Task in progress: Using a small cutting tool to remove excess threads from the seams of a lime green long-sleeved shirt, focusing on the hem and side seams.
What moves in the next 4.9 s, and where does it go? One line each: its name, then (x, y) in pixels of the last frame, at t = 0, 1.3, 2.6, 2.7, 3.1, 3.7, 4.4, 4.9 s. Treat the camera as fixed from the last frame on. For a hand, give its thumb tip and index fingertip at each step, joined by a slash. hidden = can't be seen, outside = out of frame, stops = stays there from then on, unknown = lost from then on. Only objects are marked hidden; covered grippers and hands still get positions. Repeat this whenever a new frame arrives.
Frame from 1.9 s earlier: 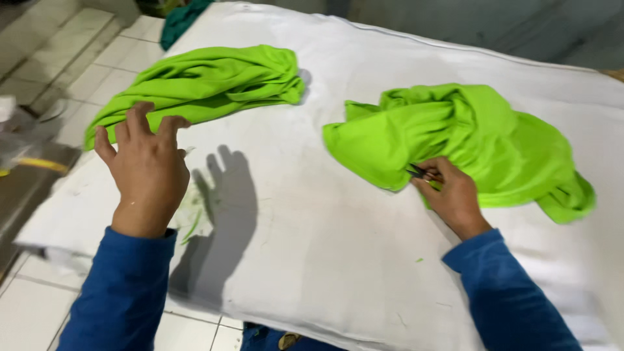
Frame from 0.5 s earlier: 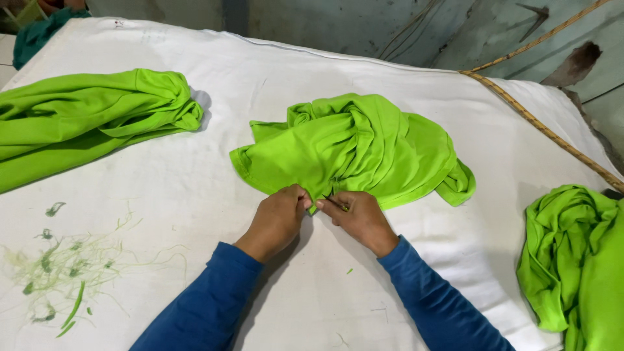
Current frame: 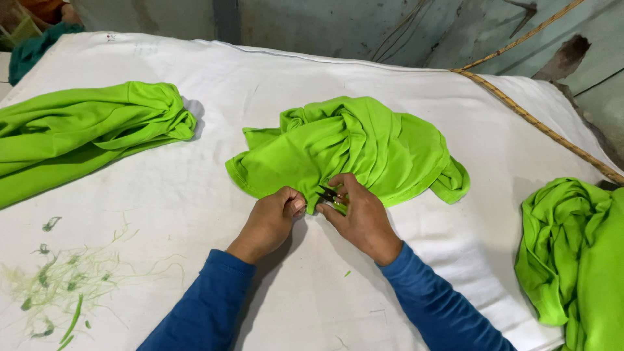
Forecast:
small black thread snips: (332, 197) (341, 190) (330, 205) (335, 202) (326, 206) (322, 206) (329, 203) (326, 211)
lime green long-sleeved shirt: (346, 151) (347, 157) (349, 149) (349, 148) (347, 149) (349, 150) (348, 151) (336, 160)
left hand: (298, 200)/(302, 208) (27, 286)/(42, 285) (304, 207)/(303, 207) (303, 205)/(303, 206) (302, 202)/(302, 206) (302, 202)/(300, 206) (260, 208)/(258, 211) (38, 297)/outside
right hand: (322, 208)/(330, 189) (333, 197)/(338, 185) (323, 211)/(326, 203) (325, 210)/(329, 193) (325, 209)/(323, 203) (320, 212)/(317, 206) (325, 209)/(324, 198) (314, 225)/(306, 206)

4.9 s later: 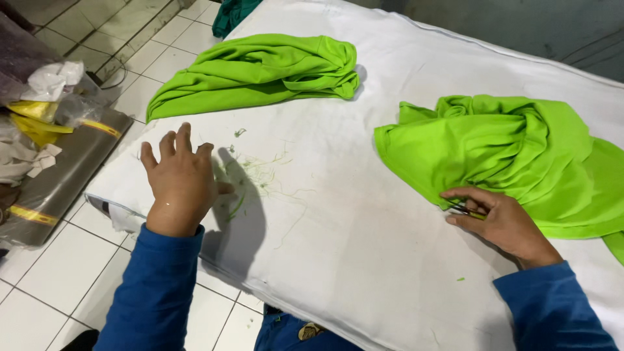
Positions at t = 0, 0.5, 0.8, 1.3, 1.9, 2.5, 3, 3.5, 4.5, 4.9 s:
small black thread snips: (466, 209) (485, 195) (496, 188) (517, 186) (491, 190) (474, 209) (474, 222) (563, 208) (587, 196) (590, 198)
lime green long-sleeved shirt: (502, 161) (520, 159) (527, 154) (536, 155) (535, 156) (526, 166) (531, 164) (529, 162) (543, 155) (545, 156)
left hand: (227, 181)/(210, 156) (455, 191)/(465, 161) (482, 196)/(484, 171) (473, 171)/(479, 176) (477, 173)/(478, 177) (308, 171)/(303, 169) (272, 146)/(271, 130) (513, 192)/(512, 170) (556, 184)/(564, 176) (542, 166)/(547, 171)
right hand: (447, 218)/(444, 197) (467, 195)/(464, 188) (483, 191)/(477, 196) (494, 188)/(513, 172) (486, 194)/(490, 184) (456, 210)/(458, 202) (458, 221)/(456, 213) (539, 204)/(534, 200) (561, 181)/(558, 193) (567, 190)/(595, 179)

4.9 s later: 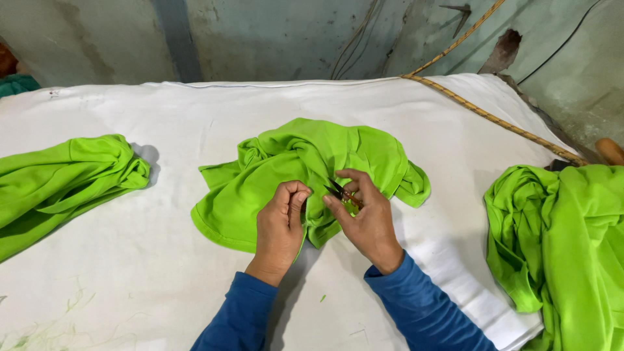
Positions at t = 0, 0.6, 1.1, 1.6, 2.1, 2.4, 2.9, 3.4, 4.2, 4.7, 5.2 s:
small black thread snips: (344, 195) (332, 205) (365, 184) (315, 219) (328, 220) (327, 232) (303, 243) (306, 242) (293, 249) (338, 203) (358, 161)
lime green long-sleeved shirt: (310, 174) (311, 176) (307, 186) (306, 182) (308, 178) (306, 182) (307, 181) (305, 183) (300, 187) (289, 196) (307, 190)
left hand: (300, 191)/(307, 191) (306, 195)/(308, 196) (59, 296)/(64, 296) (217, 268)/(218, 256) (284, 237)/(284, 237) (267, 236)/(272, 244) (278, 250)/(276, 250) (263, 257)/(266, 260) (270, 263)/(272, 265) outside (182, 274)/(137, 211)
right hand: (329, 197)/(339, 179) (320, 207)/(321, 198) (353, 186)/(362, 178) (297, 226)/(307, 223) (310, 223)/(311, 221) (314, 233)/(310, 229) (292, 250)/(291, 245) (296, 248)/(293, 239) (290, 249)/(289, 246) (315, 208)/(326, 183) (337, 170)/(360, 174)

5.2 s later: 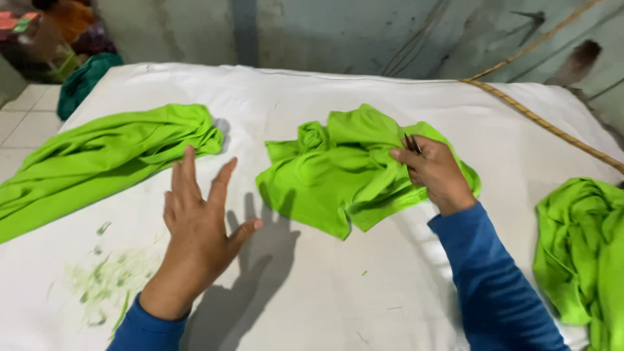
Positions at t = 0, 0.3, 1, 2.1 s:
small black thread snips: (412, 147) (545, 238) (499, 231) (452, 185)
lime green long-sleeved shirt: (361, 171) (415, 226) (408, 222) (336, 180)
left hand: (255, 222)/(228, 164) (308, 203)/(296, 163) (334, 172)/(335, 156) (243, 130)/(250, 133)
right hand: (391, 155)/(413, 160) (517, 244)/(515, 240) (493, 225)/(486, 203) (431, 184)/(420, 170)

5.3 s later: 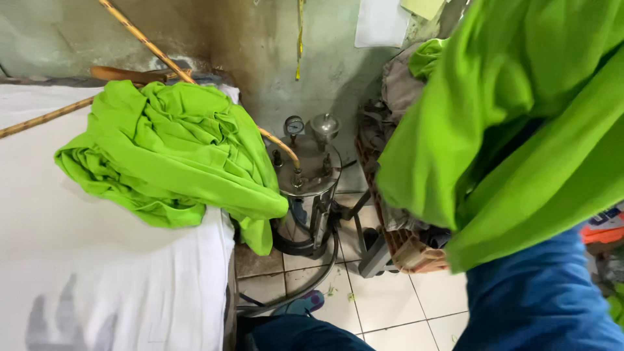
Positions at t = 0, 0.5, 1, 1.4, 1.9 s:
lime green long-sleeved shirt: (175, 151) (175, 151) (175, 151) (181, 148) (95, 205)

